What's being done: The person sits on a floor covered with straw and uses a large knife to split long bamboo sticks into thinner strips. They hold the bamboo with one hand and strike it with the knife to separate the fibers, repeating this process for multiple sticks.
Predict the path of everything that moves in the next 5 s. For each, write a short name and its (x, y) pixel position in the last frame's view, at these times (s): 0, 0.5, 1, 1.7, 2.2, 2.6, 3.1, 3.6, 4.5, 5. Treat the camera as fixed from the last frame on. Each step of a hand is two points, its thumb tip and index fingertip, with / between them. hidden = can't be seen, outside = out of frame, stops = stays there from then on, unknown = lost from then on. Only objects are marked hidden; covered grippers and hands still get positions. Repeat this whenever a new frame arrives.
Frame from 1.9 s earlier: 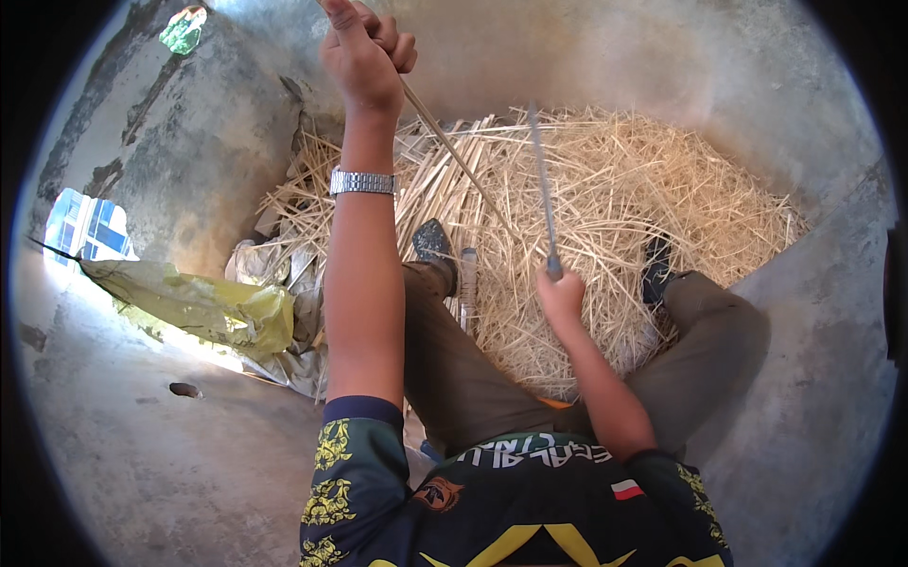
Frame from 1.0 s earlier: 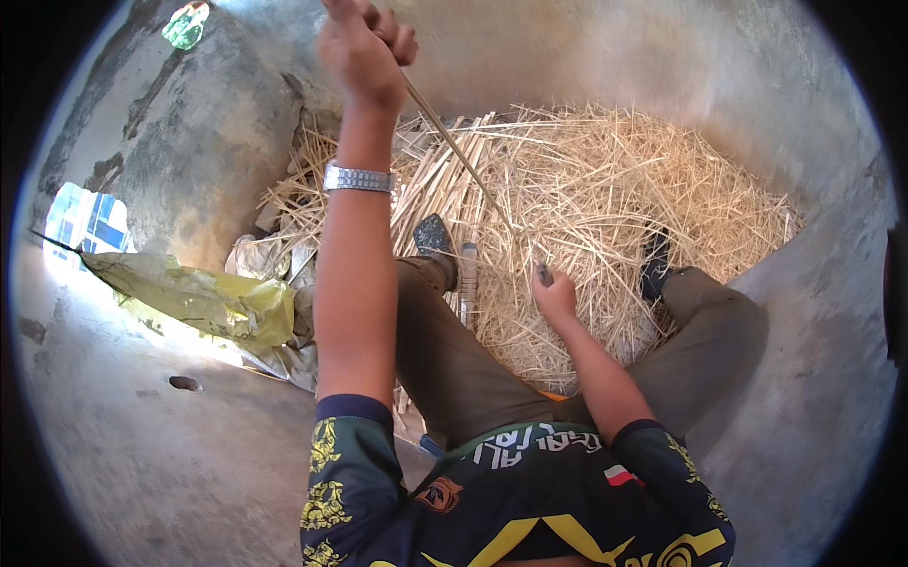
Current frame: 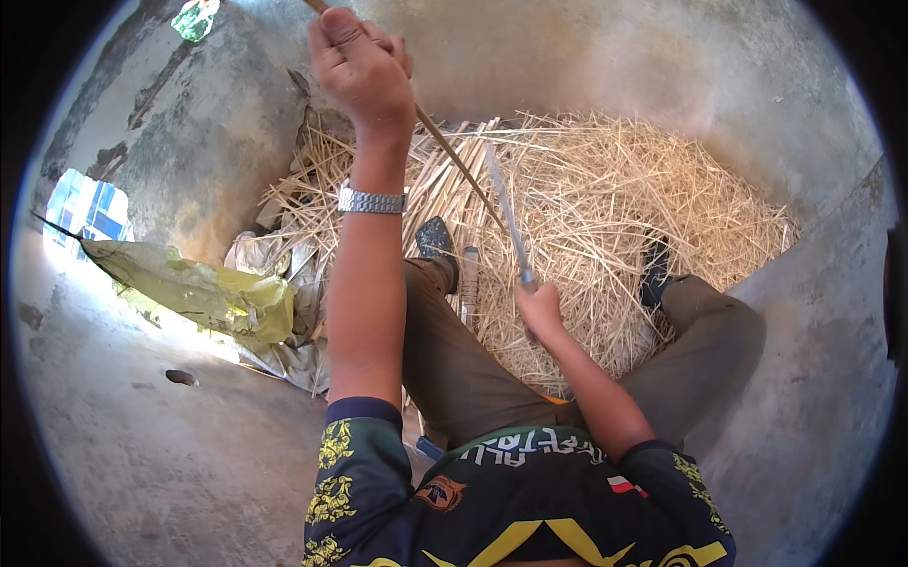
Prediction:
long thin bamboo strip: (440, 139) (443, 131) (431, 133) (444, 112) (451, 105) (457, 109) (445, 114) (468, 107) (427, 128) (417, 124)
large knife with wooden handle: (516, 241) (520, 248) (524, 243) (559, 256) (540, 257) (538, 252) (530, 258) (536, 259) (529, 202) (538, 294)
left hand: (333, 8)/(363, 26) (341, 2)/(363, 20) (321, 13)/(343, 26) outside outside outside outside/(368, 13) outside/(378, 6) (302, 16)/(329, 23) (285, 9)/(316, 23)
right hand: (516, 287)/(523, 300) (520, 287)/(524, 298) (524, 288)/(528, 299) (557, 291)/(559, 300) (536, 294)/(538, 302) (531, 291)/(535, 292) (528, 294)/(533, 304) (535, 293)/(538, 302) (523, 253)/(526, 266) (545, 327)/(551, 331)

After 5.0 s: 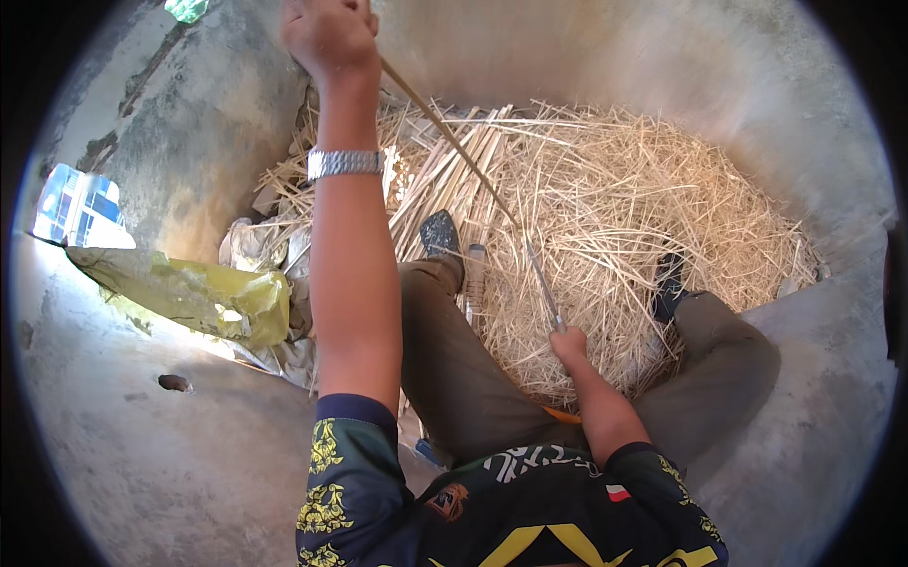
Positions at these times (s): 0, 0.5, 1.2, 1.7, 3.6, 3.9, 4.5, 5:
long thin bamboo strip: (436, 120) (336, 124) (420, 138) (482, 132) (436, 144) (438, 143) (431, 160) (369, 171)
large knife with wooden handle: (549, 298) (559, 243) (576, 246) (567, 256) (554, 212) (530, 270) (538, 283) (539, 289)
right hand: (554, 332)/(560, 336) (551, 290)/(556, 294) (562, 299)/(565, 317) (551, 297)/(556, 312) (530, 265)/(532, 282) (529, 301)/(536, 310) (543, 320)/(550, 328) (533, 299)/(542, 303)

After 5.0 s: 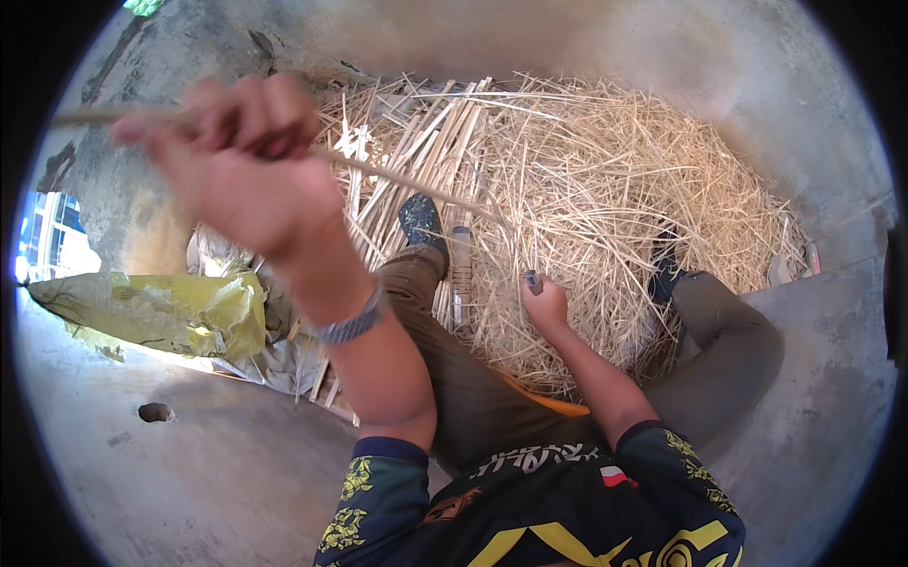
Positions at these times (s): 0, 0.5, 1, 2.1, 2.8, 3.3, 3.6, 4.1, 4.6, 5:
long thin bamboo strip: (348, 162) (329, 207) (347, 225) (428, 214) (585, 151) (643, 216) (610, 193) (521, 106) (591, 199) (579, 196)
large knife with wooden handle: (531, 272) (550, 256) (543, 267) (661, 190) (634, 185) (717, 165) (738, 123) (535, 136) (612, 95) (637, 124)
left hand: (121, 150)/(226, 148) (89, 242)/(156, 222) (162, 166)/(201, 174) (269, 85)/(292, 88) (511, 64)/(448, 58) (649, 392)/(650, 359) (595, 335)/(611, 332) (503, 238)/(502, 266) (520, 334)/(512, 346) (524, 330)/(515, 346)
right hand: (525, 284)/(533, 287) (544, 291)/(549, 301) (542, 303)/(546, 313) (653, 242)/(647, 244) (610, 250)/(606, 253) (644, 187)/(661, 196) (668, 146)/(669, 181) (594, 170)/(605, 170) (630, 152)/(634, 164) (667, 176)/(676, 182)

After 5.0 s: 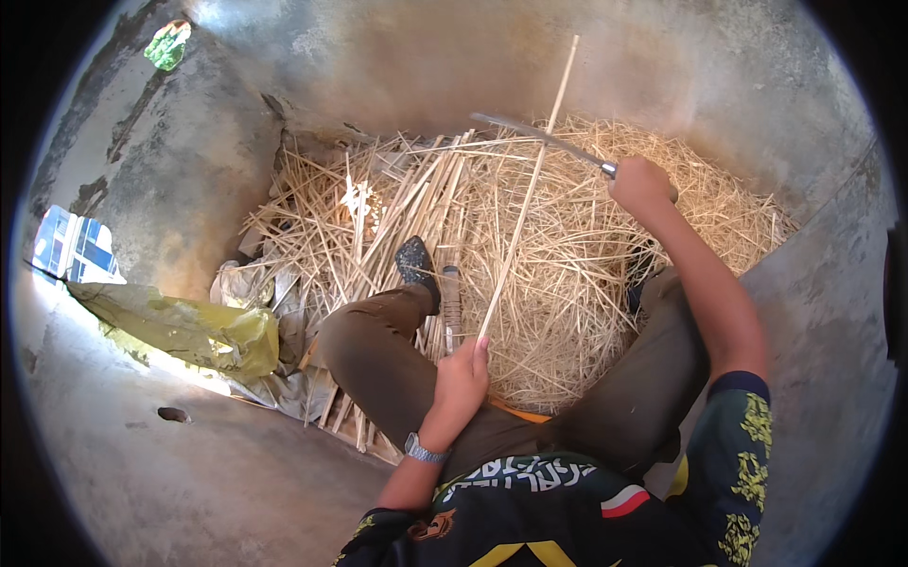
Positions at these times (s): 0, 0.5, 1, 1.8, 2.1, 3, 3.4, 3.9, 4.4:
long thin bamboo strip: (521, 221) (537, 230) (533, 218) (531, 228) (533, 213) (608, 224) (484, 202) (455, 213) (511, 205)
large knife with wooden handle: (575, 150) (608, 188) (609, 185) (627, 163) (570, 217) (716, 177) (721, 183) (707, 179) (664, 133)
left hand: (483, 341)/(480, 357) (490, 348)/(485, 362) (488, 346)/(487, 373) (497, 346)/(494, 375) (501, 351)/(497, 378) (530, 357)/(519, 368) (446, 240)/(443, 238) (424, 230)/(416, 233) (416, 301)/(421, 316)
right hand: (609, 190)/(621, 194) (635, 217)/(642, 220) (642, 221)/(645, 223) (651, 203)/(656, 211) (631, 209)/(638, 211) (706, 199)/(707, 210) (703, 197)/(713, 205) (696, 200)/(706, 206) (670, 183)/(676, 196)

